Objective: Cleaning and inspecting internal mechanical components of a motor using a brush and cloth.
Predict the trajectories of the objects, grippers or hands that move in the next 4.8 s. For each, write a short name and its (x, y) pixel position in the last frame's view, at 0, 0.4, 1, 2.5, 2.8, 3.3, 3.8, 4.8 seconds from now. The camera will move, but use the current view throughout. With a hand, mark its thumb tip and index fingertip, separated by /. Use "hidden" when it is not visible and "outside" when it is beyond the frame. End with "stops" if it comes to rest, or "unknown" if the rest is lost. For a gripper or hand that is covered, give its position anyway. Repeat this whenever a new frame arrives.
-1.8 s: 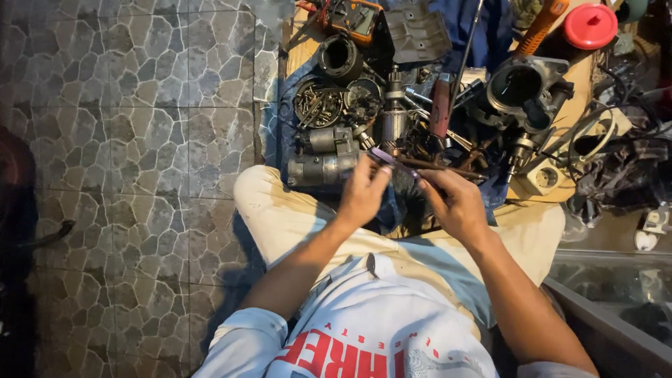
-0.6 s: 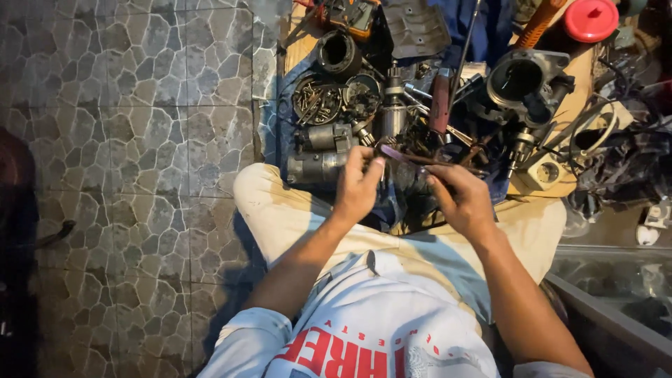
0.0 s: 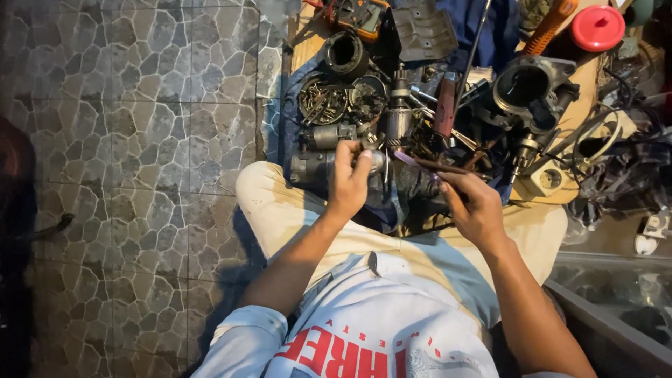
purple toothbrush: (428, 172) (421, 169) (426, 171) (424, 168) (423, 169) (416, 171) (434, 160) (423, 167)
left hand: (369, 153)/(369, 151) (376, 160)/(375, 158) (372, 157)/(370, 154) (377, 162)/(374, 159) stops

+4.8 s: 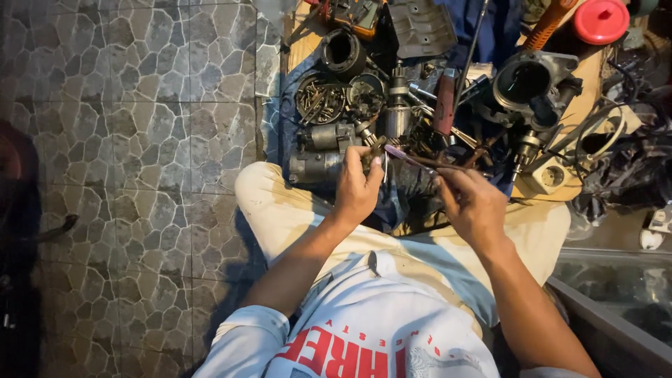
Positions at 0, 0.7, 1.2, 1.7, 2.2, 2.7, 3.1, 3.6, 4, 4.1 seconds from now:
purple toothbrush: (422, 166) (417, 169) (415, 166) (419, 156) (425, 152) (412, 167) (432, 155) (422, 159) stops
small forked metal lever: (374, 150) (372, 151) (372, 156) (386, 160) (386, 152) (376, 157) (386, 155) (378, 157) (375, 148) (377, 149)
left hand: (376, 160)/(374, 158) (375, 160)/(373, 156) (374, 157)/(375, 165) (386, 168)/(386, 170) (385, 161)/(381, 161) (380, 165)/(376, 166) (387, 167)/(382, 166) (381, 163)/(373, 161) (377, 163)/(373, 156) (379, 161)/(375, 155)
right hand: (435, 177)/(435, 174) (431, 180)/(430, 177) (431, 180)/(429, 171) (437, 171)/(436, 163) (439, 166)/(437, 158) (425, 179)/(426, 170) (443, 169)/(442, 161) (437, 175)/(436, 165) (438, 180)/(437, 173) (441, 175)/(443, 168)

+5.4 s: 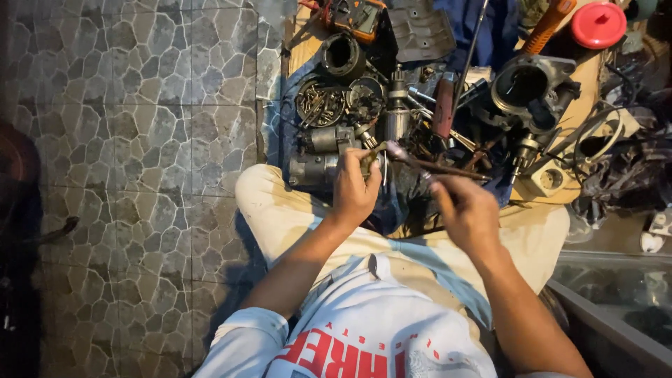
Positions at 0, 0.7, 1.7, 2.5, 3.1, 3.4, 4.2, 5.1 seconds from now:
purple toothbrush: (420, 170) (406, 163) (411, 163) (408, 168) (437, 164) (431, 167) (419, 173) (473, 148)
small forked metal lever: (373, 154) (392, 169) (396, 173) (397, 179) (384, 169) (384, 172) (394, 184) (379, 174)
left hand: (376, 164)/(372, 156) (396, 175)/(391, 167) (400, 178)/(395, 171) (405, 183)/(397, 173) (375, 162)/(381, 164) (377, 167)/(379, 168) (390, 180)/(393, 181) (373, 170)/(376, 173)
right hand: (432, 187)/(432, 183) (418, 182)/(415, 178) (422, 178)/(421, 176) (420, 176)/(421, 178) (449, 180)/(446, 172) (442, 177)/(440, 169) (432, 180)/(430, 170) (483, 162)/(483, 157)

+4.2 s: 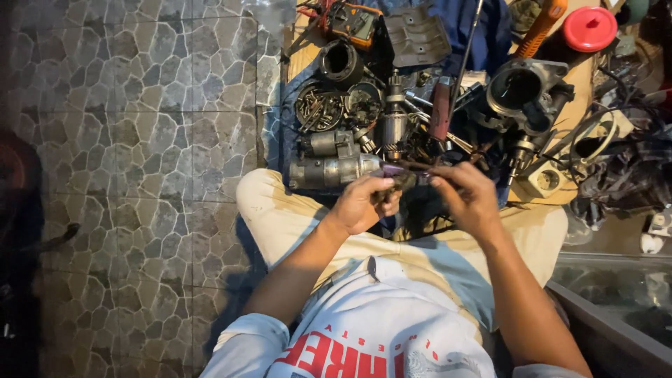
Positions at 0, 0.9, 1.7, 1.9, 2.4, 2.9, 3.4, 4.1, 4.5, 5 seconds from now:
purple toothbrush: (420, 175) (474, 151) (437, 177) (455, 167) (438, 171) (446, 158) (456, 158) (431, 176) (421, 174) (440, 162)
small forked metal lever: (395, 186) (380, 176) (383, 169) (381, 167) (379, 181) (381, 178) (385, 180) (381, 175) (382, 178) (388, 183)
left hand: (391, 182)/(394, 183) (374, 172)/(377, 175) (386, 175)/(380, 168) (383, 172)/(376, 166) (379, 174)/(380, 177) (374, 170)/(379, 181) (381, 174)/(380, 178) (375, 167)/(376, 176) (376, 170)/(380, 180) (385, 172)/(385, 175)
right hand: (432, 182)/(431, 173) (483, 165)/(483, 160) (450, 187)/(451, 183) (469, 182)/(470, 180) (451, 183)/(451, 174) (458, 167)/(459, 161) (467, 164)/(470, 159) (441, 183)/(443, 176) (433, 185)/(434, 177) (452, 172)/(452, 167)

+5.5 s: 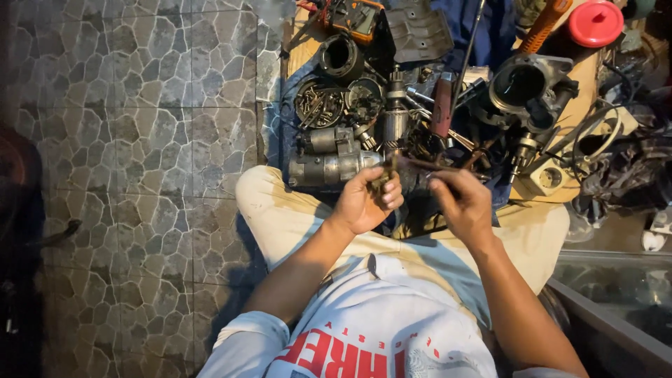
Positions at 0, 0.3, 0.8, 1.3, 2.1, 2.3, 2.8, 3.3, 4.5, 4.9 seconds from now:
purple toothbrush: (422, 172) (437, 151) (502, 147) (513, 154) (539, 149) (572, 141) (569, 144) (565, 135) (549, 172) (457, 167)
small forked metal lever: (386, 177) (424, 208) (411, 101) hidden hidden hidden hidden hidden hidden hidden
cylindrical metal motor housing: (340, 59) (340, 59) (340, 59) (340, 59) (340, 59) (340, 59) (340, 59) (340, 59) (341, 69) (403, 169)
left hand: (380, 166)/(387, 175) (418, 210)/(416, 211) (423, 108)/(408, 95) (429, 117)/(424, 107) (437, 170)/(435, 162) (415, 146)/(411, 136) (419, 183)/(415, 169) unknown
right hand: (432, 184)/(432, 177) (446, 165)/(447, 162) (503, 167)/(502, 159) (516, 176)/(512, 168) (535, 178)/(535, 170) (557, 170)/(559, 162) (526, 163)/(541, 166) (525, 153)/(540, 157) (516, 190)/(523, 191) (424, 194)/(450, 149)

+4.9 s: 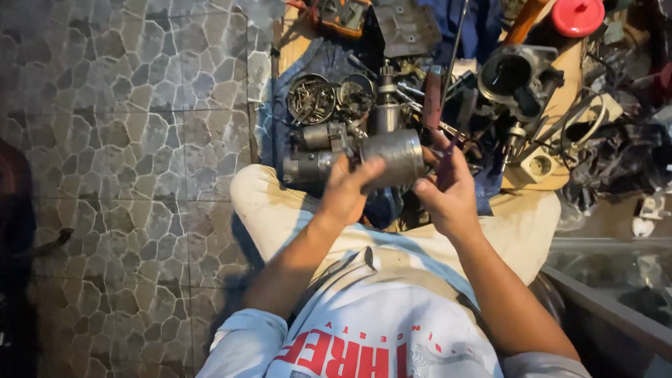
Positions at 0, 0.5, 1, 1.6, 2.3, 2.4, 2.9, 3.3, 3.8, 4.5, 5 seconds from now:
purple toothbrush: (447, 152) (443, 160) (421, 204) (444, 192) (450, 165) (441, 176) (417, 186) (415, 184) (418, 187) (413, 191) (430, 184)
cylindrical metal motor housing: (393, 159) (408, 199) (373, 188) (368, 195) (365, 195) (364, 196) (368, 201) (366, 199) stops
left hand: (383, 162)/(375, 146) (385, 184)/(403, 187) (366, 187)/(382, 174) (382, 227)/(373, 167) (383, 220)/(371, 168) (380, 221)/(371, 172) (378, 218)/(374, 186) (380, 211)/(373, 182) (382, 218)/(376, 176) (387, 220)/(375, 173) (375, 218)/(371, 175)
right hand: (415, 182)/(439, 135) (435, 198)/(415, 150) (440, 204)/(431, 199) (456, 194)/(450, 182) (461, 173)/(459, 167) (454, 179)/(451, 172) (433, 184)/(429, 176) (428, 186)/(424, 180) (431, 188)/(428, 182) (427, 191)/(425, 185) (439, 186)/(436, 179)

